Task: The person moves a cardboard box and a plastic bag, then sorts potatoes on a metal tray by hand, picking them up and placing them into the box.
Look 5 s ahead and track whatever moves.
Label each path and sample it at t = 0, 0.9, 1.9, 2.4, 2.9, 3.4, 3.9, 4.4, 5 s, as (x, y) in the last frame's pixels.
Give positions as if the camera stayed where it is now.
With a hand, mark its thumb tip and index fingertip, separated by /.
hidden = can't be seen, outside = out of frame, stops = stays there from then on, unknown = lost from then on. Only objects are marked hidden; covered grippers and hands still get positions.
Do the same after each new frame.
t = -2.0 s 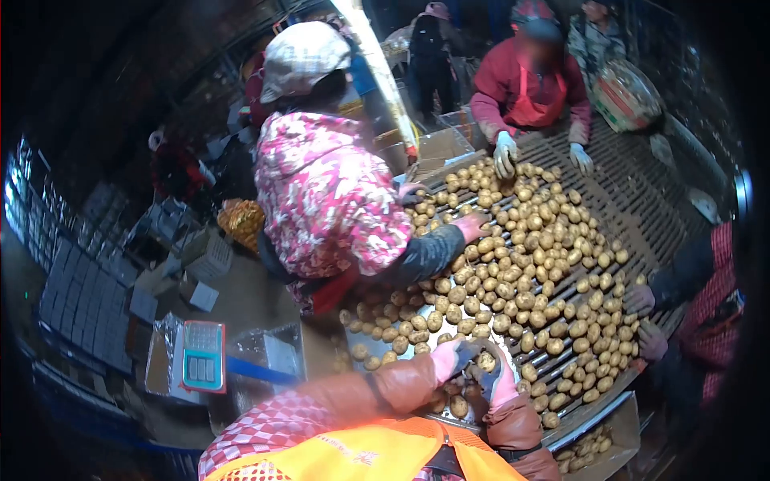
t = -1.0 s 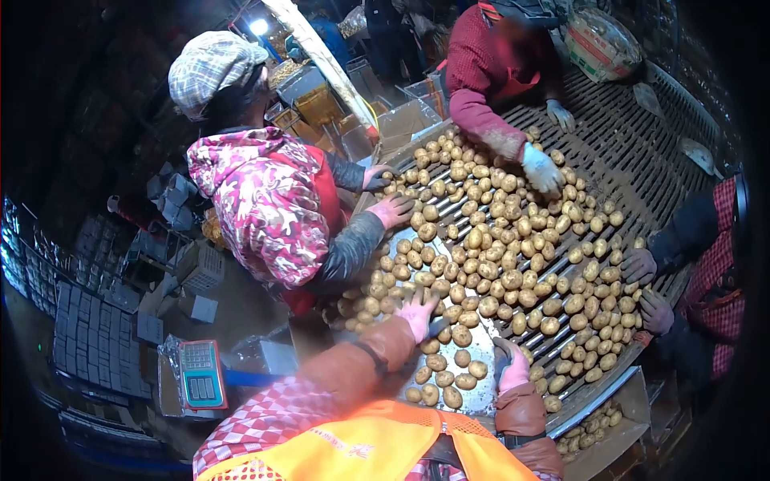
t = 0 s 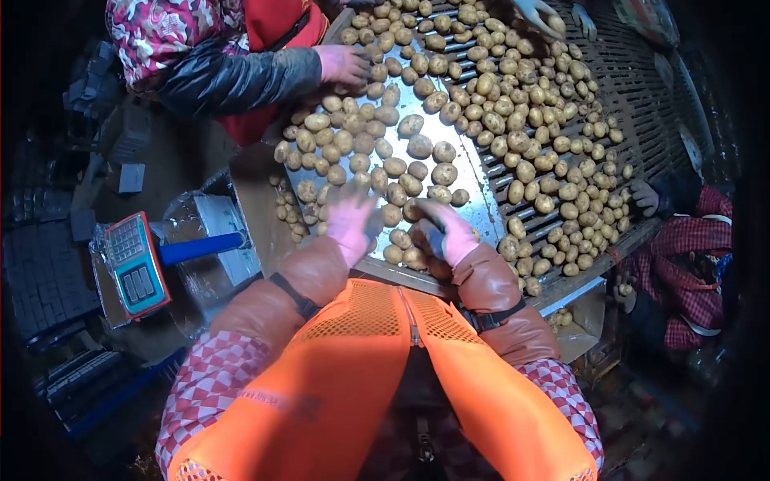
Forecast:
left hand: (378, 219)/(379, 196) (425, 167)/(423, 151) (366, 214)/(368, 184) (354, 167)/(349, 155) (361, 191)/(366, 172) (461, 95)/(459, 86) (412, 121)/(411, 111) (381, 226)/(383, 209) (400, 163)/(403, 165)
right hand: (423, 228)/(418, 206) (469, 219)/(461, 211) (560, 286)/(571, 283) (408, 226)/(427, 206) (514, 112)/(532, 106) (440, 225)/(437, 205) (467, 221)/(461, 208) (486, 164)/(483, 154) (542, 294)/(546, 281)

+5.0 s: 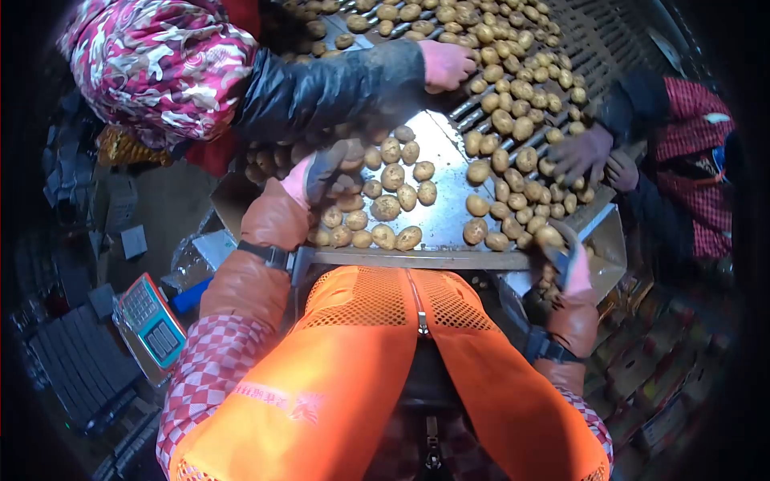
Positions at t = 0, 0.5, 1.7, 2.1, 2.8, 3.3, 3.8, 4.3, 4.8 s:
yellow-brown potato: hidden (461, 201) (505, 176) (485, 183) hidden hidden hidden hidden hidden
yellow-brown potato: hidden hidden hidden hidden hidden hidden (397, 189) (364, 168) hidden
left hand: (354, 151)/(361, 151) (470, 184)/(471, 210) (487, 154)/(475, 145) (501, 200)/(497, 170) (368, 208)/(369, 193) (367, 176)/(364, 149) (362, 226)/(367, 204) (314, 153)/(309, 137) (385, 131)/(371, 104)
right hand: (548, 241)/(550, 225) (456, 210)/(459, 172) (528, 169)/(489, 171) (495, 178)/(476, 177) (527, 139)/(526, 127) (568, 233)/(584, 218) (398, 197)/(395, 181) (362, 172)/(361, 160) (593, 260)/(587, 251)

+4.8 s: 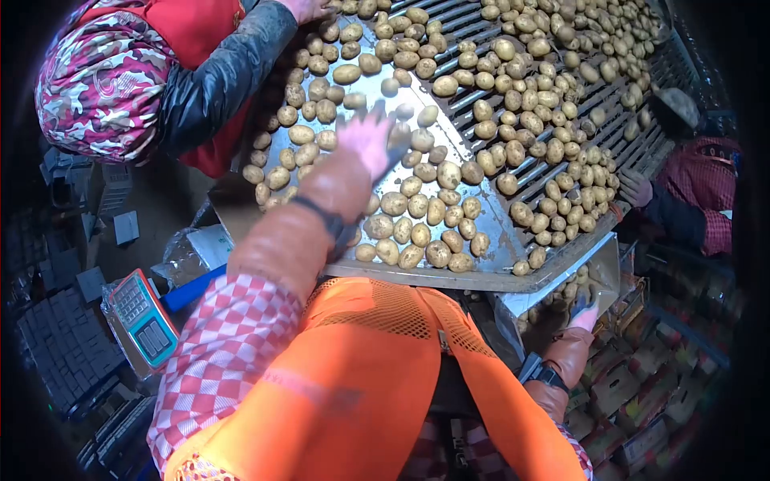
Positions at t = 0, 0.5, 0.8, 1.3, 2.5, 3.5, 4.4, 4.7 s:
left hand: (403, 142)/(391, 112) (334, 207)/(321, 181) (378, 227)/(381, 203) (379, 155)/(383, 137) (254, 249)/(242, 226) (352, 188)/(349, 158) (332, 205)/(324, 189) (354, 229)/(362, 209)
right hand: (592, 284)/(586, 275) (457, 223)/(476, 193) (414, 214)/(410, 187) (414, 239)/(422, 219) (433, 153)/(433, 136) (446, 208)/(442, 190) (378, 198)/(375, 174) (380, 115)/(374, 86)

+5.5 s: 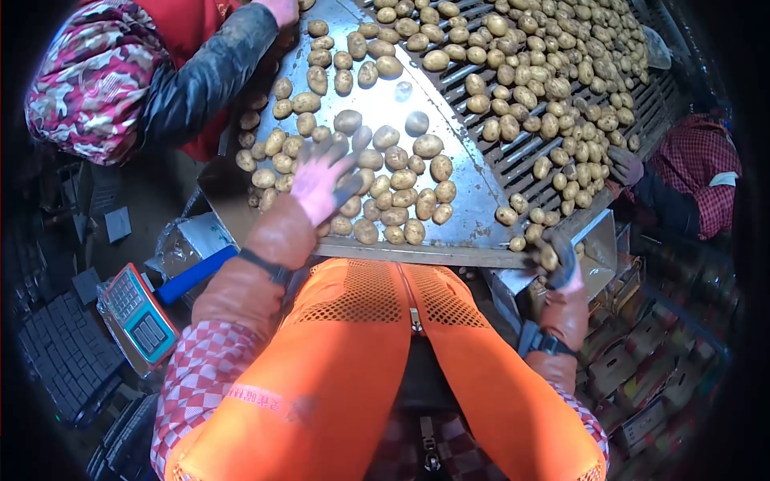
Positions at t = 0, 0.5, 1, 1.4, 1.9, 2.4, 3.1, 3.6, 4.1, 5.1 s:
yellow-brown potato: hidden hidden hidden (383, 198) (457, 196) (573, 272) (587, 305) hidden hidden hidden
left hand: (358, 178)/(356, 150) (362, 209)/(361, 180) (312, 188)/(306, 175) (316, 84)/(309, 76) (400, 116)/(402, 97) (390, 156)/(386, 134) (380, 159)/(381, 139) (397, 168)/(388, 148) (337, 206)/(327, 186) (419, 62)/(416, 33)
right hand: (553, 235)/(545, 234) (491, 204)/(497, 178) (389, 163)/(390, 146) (388, 205)/(385, 180) (465, 179)/(445, 168) (581, 266)/(574, 254) (600, 310)/(595, 293) (597, 301)/(592, 283) (439, 127)/(442, 110) (499, 130)/(524, 110)

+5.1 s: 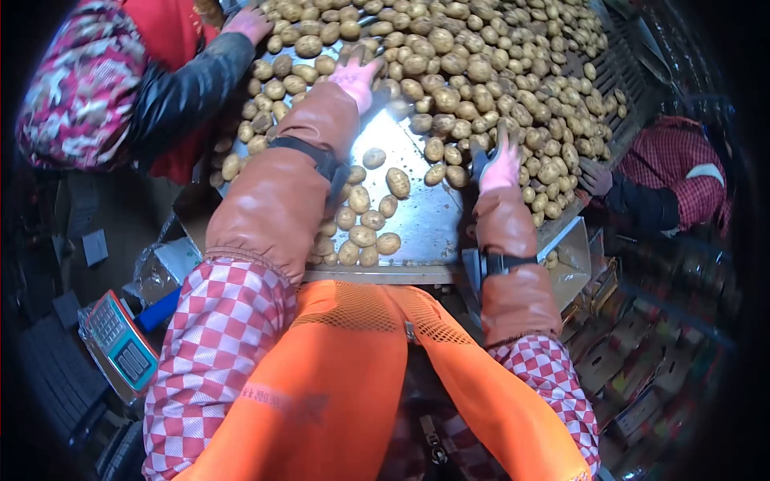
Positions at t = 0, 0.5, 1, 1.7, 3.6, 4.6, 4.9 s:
left hand: (386, 87)/(382, 57) (415, 173)/(413, 150) (344, 233)/(342, 198) (401, 156)/(401, 133) (365, 224)/(359, 199) (324, 231)/(321, 207) (318, 172)/(321, 156)
right hand: (465, 150)/(490, 129) (431, 186)/(422, 170) (539, 249)/(535, 248) (581, 263)/(562, 242) (579, 248)/(575, 233) (391, 187)/(397, 162) (522, 249)/(503, 244)

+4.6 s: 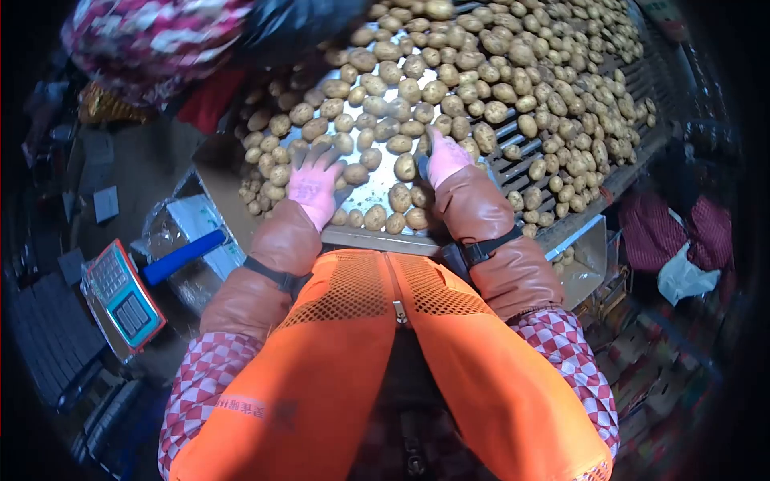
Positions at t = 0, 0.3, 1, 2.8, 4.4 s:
left hand: (352, 191)/(352, 165) (354, 129)/(359, 113) (380, 209)/(392, 188) (391, 204)/(400, 181) (349, 76)/(359, 82)
right hand: (426, 154)/(432, 131) (548, 234)/(529, 227) (485, 137)/(494, 125) (559, 204)/(533, 202) (355, 207)/(345, 185)

